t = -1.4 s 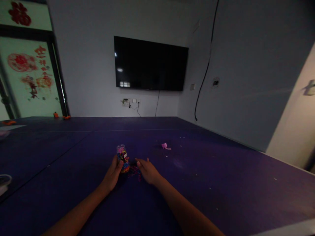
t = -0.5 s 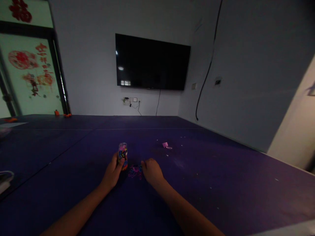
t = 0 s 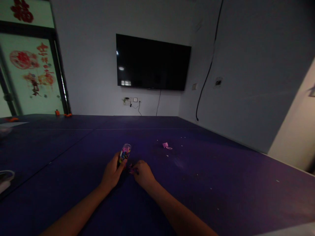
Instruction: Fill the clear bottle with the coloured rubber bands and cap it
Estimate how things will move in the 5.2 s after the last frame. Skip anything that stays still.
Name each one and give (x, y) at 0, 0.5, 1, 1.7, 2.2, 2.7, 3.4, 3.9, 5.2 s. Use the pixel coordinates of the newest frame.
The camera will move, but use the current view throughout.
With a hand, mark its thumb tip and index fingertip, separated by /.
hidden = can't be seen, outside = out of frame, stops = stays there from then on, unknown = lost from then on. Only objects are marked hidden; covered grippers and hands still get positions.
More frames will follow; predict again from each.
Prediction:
clear plastic bottle with cartoon label: (125, 154) (129, 159) (132, 162) (132, 162) (133, 162) (132, 161) (127, 156) (121, 154) (132, 162)
bunch of coloured rubber bands: (133, 170) (136, 171) (139, 161) (140, 159) (140, 160) (137, 174) (137, 174) (136, 173) (140, 160)
left hand: (125, 160)/(124, 153) (128, 164)/(128, 156) (131, 167)/(132, 158) (132, 169)/(132, 159) (132, 169)/(133, 159) (131, 168)/(132, 157) (128, 162)/(127, 154) (123, 157)/(121, 154) (132, 169)/(132, 159)
right hand: (132, 172)/(131, 171) (140, 168)/(135, 169) (140, 158)/(138, 157) (142, 156)/(142, 153) (141, 159)/(142, 155) (143, 156)/(141, 153) (144, 156)/(143, 153) (135, 186)/(136, 171) (142, 161)/(138, 163)

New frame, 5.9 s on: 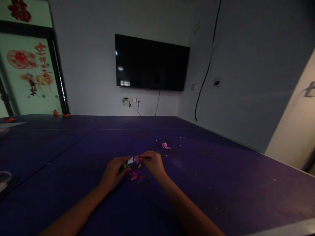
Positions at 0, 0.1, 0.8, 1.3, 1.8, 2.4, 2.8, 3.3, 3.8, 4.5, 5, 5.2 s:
clear plastic bottle with cartoon label: (131, 162) (132, 162) (130, 161) (129, 161) (124, 154) (125, 156) (126, 156) (126, 156) (128, 161) (131, 163) stops
bunch of coloured rubber bands: (140, 160) (140, 160) (136, 175) (136, 175) (135, 173) (134, 171) (138, 173) (139, 174) (141, 171) (142, 160) stops
left hand: (131, 169)/(131, 159) (131, 170)/(132, 159) (130, 168)/(130, 158) (130, 167)/(130, 157) (124, 159)/(122, 154) (126, 161)/(124, 154) (127, 162)/(125, 155) (127, 161)/(125, 154) (129, 166)/(128, 158) (131, 170)/(132, 160) stops
right hand: (141, 159)/(138, 159) (141, 160)/(139, 160) (139, 158)/(139, 153) (141, 156)/(140, 152) (127, 178)/(123, 169) (139, 174)/(132, 173) (139, 174)/(135, 169) (140, 177)/(136, 177) (144, 166)/(138, 166) (142, 160)/(140, 157) (143, 158)/(139, 155) (143, 160)/(139, 154)

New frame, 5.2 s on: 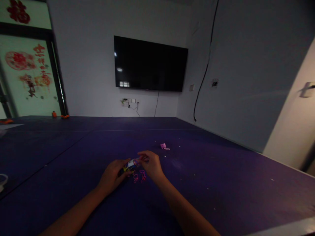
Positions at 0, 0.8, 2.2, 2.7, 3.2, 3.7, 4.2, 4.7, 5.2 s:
clear plastic bottle with cartoon label: (131, 165) (121, 156) (129, 163) (128, 163) (127, 161) (128, 162) (124, 158) (126, 159) (129, 163)
bunch of coloured rubber bands: (140, 161) (135, 175) (137, 159) (136, 175) (136, 175) (136, 175) (134, 174) (134, 174) (137, 159)
left hand: (130, 173)/(131, 161) (123, 161)/(120, 154) (130, 170)/(130, 160) (129, 170)/(129, 160) (129, 168)/(128, 158) (129, 169)/(128, 159) (125, 163)/(123, 156) (126, 165)/(125, 157) (129, 169)/(129, 160)
right hand: (141, 161)/(137, 156) (140, 181)/(139, 173) (139, 156)/(140, 156) (143, 156)/(140, 151) (139, 157)/(137, 157) (139, 158)/(136, 157) (134, 183)/(133, 172) (140, 178)/(134, 175) (145, 159)/(141, 160)

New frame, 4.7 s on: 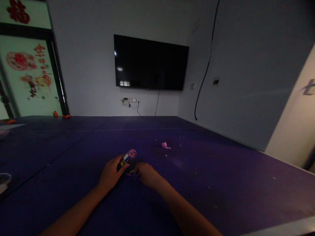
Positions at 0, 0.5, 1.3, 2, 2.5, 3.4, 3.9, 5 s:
clear plastic bottle with cartoon label: (127, 158) (130, 161) (127, 158) (128, 158) (128, 158) (128, 160) (132, 163) (129, 162)
bunch of coloured rubber bands: (135, 172) (138, 158) (136, 175) (135, 174) (134, 175) (134, 172) (145, 159) (133, 174)
left hand: (127, 164)/(127, 156) (131, 168)/(130, 159) (127, 163)/(126, 155) (128, 164)/(127, 155) (128, 164)/(127, 156) (128, 165)/(127, 156) (131, 170)/(131, 160) (130, 167)/(130, 158)
right hand: (141, 177)/(135, 174) (146, 158)/(142, 159) (140, 171)/(140, 163) (143, 175)/(137, 173) (146, 167)/(142, 163) (143, 177)/(137, 173) (150, 163)/(144, 160) (144, 154)/(139, 152)

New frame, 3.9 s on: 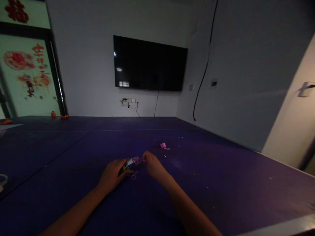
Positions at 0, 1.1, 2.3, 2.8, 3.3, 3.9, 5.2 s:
clear plastic bottle with cartoon label: (130, 164) (128, 162) (129, 167) (127, 161) (122, 156) stops
bunch of coloured rubber bands: (144, 160) (133, 175) stops
left hand: (130, 171)/(130, 161) (129, 168)/(129, 158) (129, 174)/(130, 163) (128, 168)/(128, 158) (124, 161)/(122, 155) stops
right hand: (149, 163)/(143, 161) (143, 155)/(138, 153) (131, 164)/(127, 155) (145, 151)/(137, 152) unknown

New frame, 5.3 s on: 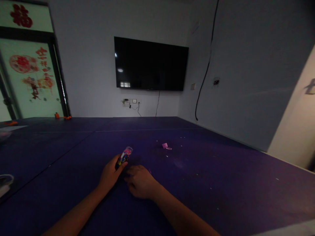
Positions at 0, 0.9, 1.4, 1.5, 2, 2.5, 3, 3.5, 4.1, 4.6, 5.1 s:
clear plastic bottle with cartoon label: (125, 157) (125, 157) (125, 157) (126, 157) (127, 158) (133, 165) (131, 163) (130, 162) (115, 155) (117, 155) (120, 156)
bunch of coloured rubber bands: (134, 175) (134, 175) (137, 173) (137, 173) (138, 166) (139, 160) (138, 159) (135, 176) (135, 176) (132, 171) hidden
left hand: (126, 162)/(124, 155) (127, 163)/(124, 156) (127, 163)/(125, 156) (127, 163)/(125, 156) (127, 164)/(126, 156) (132, 172)/(133, 162) (131, 170)/(131, 160) (130, 169)/(129, 158) (119, 157)/(115, 154) (120, 157)/(118, 156) (123, 160)/(116, 149)
right hand: (128, 187)/(126, 185) (149, 161)/(148, 166) (134, 175)/(138, 169) (132, 180)/(135, 172) (136, 176)/(132, 176) (145, 157)/(140, 157) (141, 157)/(137, 153) (142, 156)/(137, 151) (137, 169)/(132, 162) (132, 169)/(131, 170) (129, 174)/(127, 165)

